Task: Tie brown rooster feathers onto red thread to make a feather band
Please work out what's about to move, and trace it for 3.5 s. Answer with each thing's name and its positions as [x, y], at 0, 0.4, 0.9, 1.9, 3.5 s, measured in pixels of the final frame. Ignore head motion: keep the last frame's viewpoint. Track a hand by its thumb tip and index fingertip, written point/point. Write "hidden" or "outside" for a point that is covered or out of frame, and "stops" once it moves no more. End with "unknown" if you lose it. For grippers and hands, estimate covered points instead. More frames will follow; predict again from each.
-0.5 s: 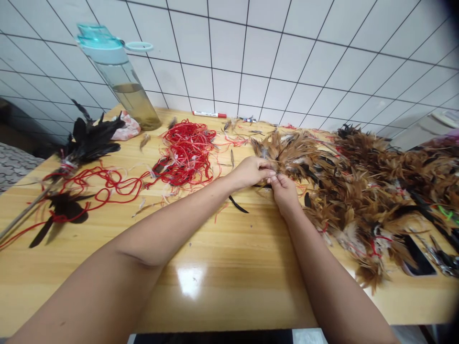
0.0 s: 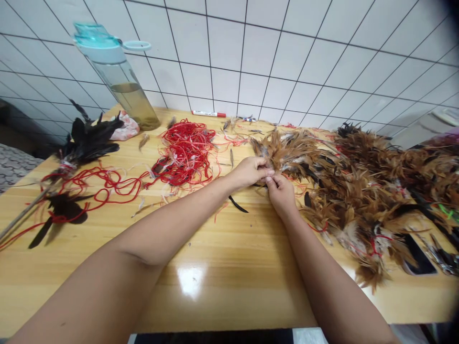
left hand: [276, 173]/[269, 174] [272, 163]/[264, 168] [271, 165]/[266, 169] [273, 170]/[268, 171] [262, 168]/[263, 169]
right hand: [265, 177]/[261, 181] [265, 174]/[264, 178] [265, 175]/[265, 179] [266, 175]/[264, 174] [280, 169]/[274, 175]

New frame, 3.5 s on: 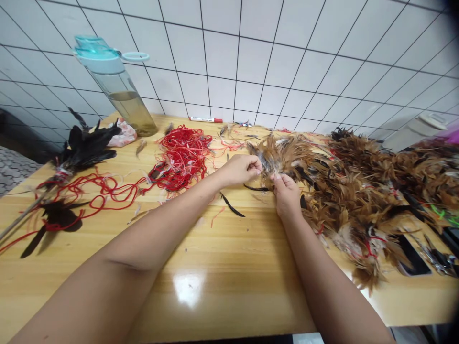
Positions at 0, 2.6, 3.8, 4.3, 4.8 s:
left hand: [257, 172]/[259, 173] [261, 158]/[257, 158] [243, 168]/[238, 166] [235, 179]/[233, 178] [272, 170]/[264, 172]

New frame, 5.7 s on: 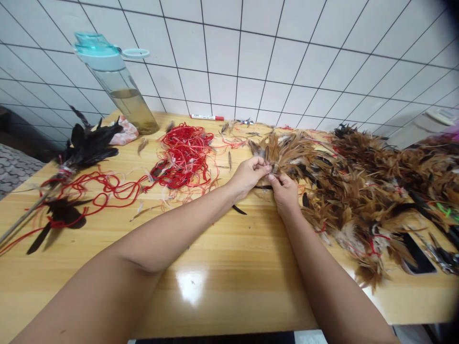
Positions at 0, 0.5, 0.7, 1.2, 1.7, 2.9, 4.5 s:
left hand: [279, 167]/[265, 169] [274, 169]/[267, 168] [271, 171]/[264, 171] [272, 176]/[265, 171] [271, 172]/[266, 171] [269, 171]/[265, 171] [271, 177]/[269, 180]

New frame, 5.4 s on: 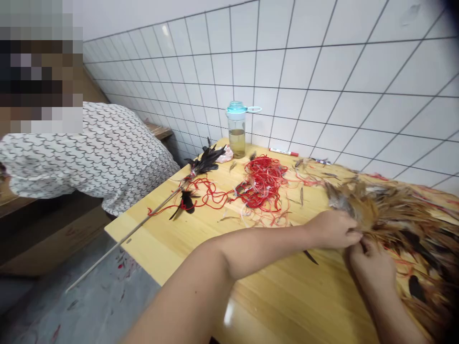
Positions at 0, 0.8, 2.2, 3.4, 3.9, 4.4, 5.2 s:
bunch of brown rooster feathers on thread: [373, 210] [386, 213] [386, 208] [383, 202] [394, 206] [389, 205] [390, 209]
left hand: [361, 235]/[350, 235] [354, 233]/[346, 239] [364, 229]/[347, 237] [357, 207]/[350, 210] [361, 229]/[353, 237] [335, 197]/[328, 206] [338, 213]/[338, 217]
right hand: [353, 240]/[349, 245] [355, 238]/[345, 243] [356, 235]/[345, 231] [351, 213]/[348, 219] [363, 215]/[358, 223] [368, 216]/[364, 227] unknown

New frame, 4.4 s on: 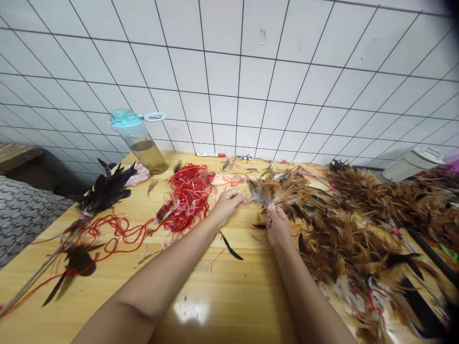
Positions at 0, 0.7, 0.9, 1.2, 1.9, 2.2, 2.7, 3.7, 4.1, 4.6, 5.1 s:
long curved black feather: [259, 226] [259, 226] [259, 226] [263, 225] [244, 218] [253, 223] stops
left hand: [246, 196]/[244, 204] [253, 206]/[254, 208] [259, 213]/[257, 216] [262, 225]/[263, 223] [229, 203]/[232, 204] [250, 211]/[247, 210] [253, 208]/[256, 210] [259, 206]/[258, 208] [260, 207]/[259, 208] [261, 207]/[262, 206] [245, 197]/[246, 199]

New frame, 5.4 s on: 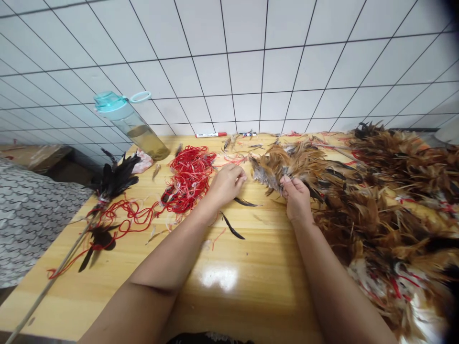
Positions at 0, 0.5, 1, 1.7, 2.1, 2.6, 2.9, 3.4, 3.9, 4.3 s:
left hand: [243, 177]/[244, 180] [227, 200]/[223, 198] [222, 180]/[224, 182] [261, 185]/[255, 182] [261, 185]/[255, 185] [259, 188]/[254, 187] [244, 178]/[246, 176] [227, 173]/[232, 174] [221, 170]/[228, 167] [222, 172]/[225, 174]
right hand: [284, 175]/[281, 183] [281, 177]/[278, 184] [277, 179]/[273, 186] [261, 187]/[262, 195] [263, 187]/[264, 196] [259, 189]/[262, 197] [260, 188]/[260, 193] [264, 186]/[262, 188] stops

